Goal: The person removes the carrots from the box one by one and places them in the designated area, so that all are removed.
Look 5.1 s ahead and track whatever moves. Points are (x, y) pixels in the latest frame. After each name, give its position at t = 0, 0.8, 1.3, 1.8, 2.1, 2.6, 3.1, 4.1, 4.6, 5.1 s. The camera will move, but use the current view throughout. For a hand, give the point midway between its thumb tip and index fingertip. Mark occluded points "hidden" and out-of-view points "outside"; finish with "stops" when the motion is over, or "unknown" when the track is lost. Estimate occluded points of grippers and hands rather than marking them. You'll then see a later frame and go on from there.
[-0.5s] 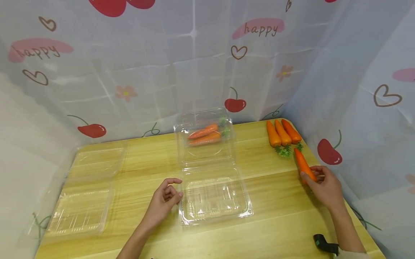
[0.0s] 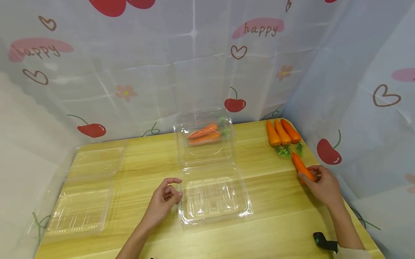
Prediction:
clear plastic clamshell box: (211, 178) (211, 178) (211, 178) (211, 178) (211, 178) (209, 178) (207, 180) (182, 186) (162, 191) (148, 191)
left hand: (184, 187) (183, 187) (183, 188) (183, 188) (182, 188) (183, 187) (181, 189) (155, 200) (137, 205) (126, 209)
right hand: (305, 173) (307, 166) (296, 161) (246, 166) (239, 167) (237, 169) (236, 170) (213, 177) (195, 178) (185, 177)

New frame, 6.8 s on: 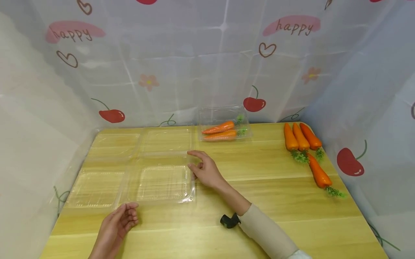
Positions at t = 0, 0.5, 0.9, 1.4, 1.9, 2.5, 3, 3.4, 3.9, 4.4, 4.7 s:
clear plastic clamshell box: (163, 165) (176, 169) stops
clear plastic clamshell box: (224, 125) (224, 125) (224, 125) (224, 125) (224, 125) (224, 127) (226, 131) (227, 136) (227, 137) stops
left hand: (134, 206) (147, 217) (169, 205) (189, 155) (196, 133) (200, 133) (200, 136) (202, 141) (202, 143) (204, 144) (206, 147)
right hand: (189, 159) (209, 158) (243, 148) (260, 133) (253, 124) (252, 123) (255, 129) (256, 134) (257, 137) (257, 137) (259, 140)

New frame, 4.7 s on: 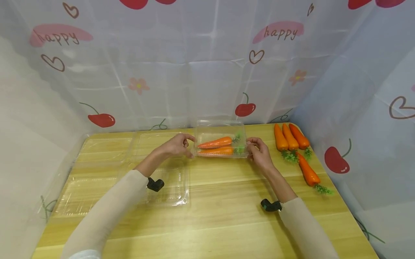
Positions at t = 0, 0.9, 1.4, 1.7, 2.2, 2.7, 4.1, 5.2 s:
clear plastic clamshell box: (220, 141) (220, 142) (221, 144) (222, 144) (222, 146) (222, 145) (223, 156) (220, 167)
left hand: (197, 149) (197, 156) (197, 158) (197, 159) (198, 162) (197, 161) (195, 165) (192, 174)
right hand: (249, 141) (250, 144) (250, 145) (251, 146) (251, 146) (252, 146) (253, 156) (252, 168)

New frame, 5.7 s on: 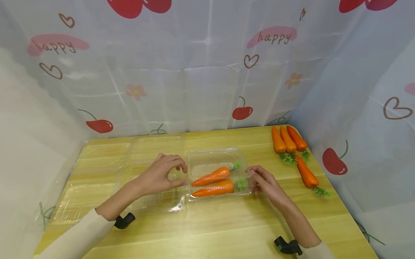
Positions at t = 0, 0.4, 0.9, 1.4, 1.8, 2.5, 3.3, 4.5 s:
clear plastic clamshell box: (217, 174) (219, 174) (220, 173) (219, 170) (219, 169) (218, 168) stops
left hand: (188, 179) (189, 174) (189, 164) (188, 155) (188, 153) (187, 151) (187, 140) (187, 142)
right hand: (250, 171) (250, 173) (249, 175) (248, 176) (253, 158) (252, 143) (245, 140) (240, 145)

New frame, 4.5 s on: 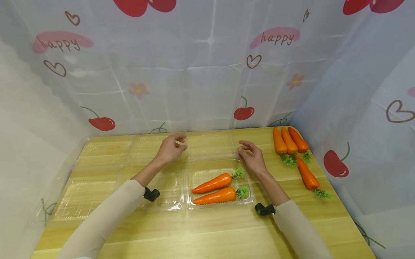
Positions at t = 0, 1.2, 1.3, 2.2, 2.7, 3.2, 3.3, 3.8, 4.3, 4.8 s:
orange carrot with green leaves: (215, 183) (215, 183) (214, 184) (214, 184) (216, 179) (228, 170) (233, 168) (255, 168) (280, 175) (292, 186)
left hand: (188, 142) (197, 180) (197, 181) (195, 190) stops
right hand: (241, 145) (224, 177) (223, 178) (222, 181) (223, 180) (234, 175) (239, 173) (261, 174) (285, 181) (295, 189)

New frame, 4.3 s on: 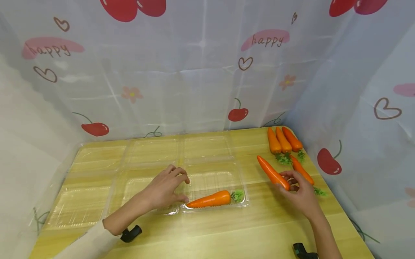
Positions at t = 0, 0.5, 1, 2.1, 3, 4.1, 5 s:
orange carrot with green leaves: (274, 174) (286, 185) (295, 184) (297, 176) (293, 173) (297, 177) (297, 177)
right hand: (280, 181) (290, 188) (298, 189) (304, 183) (293, 174) (217, 197) (217, 197)

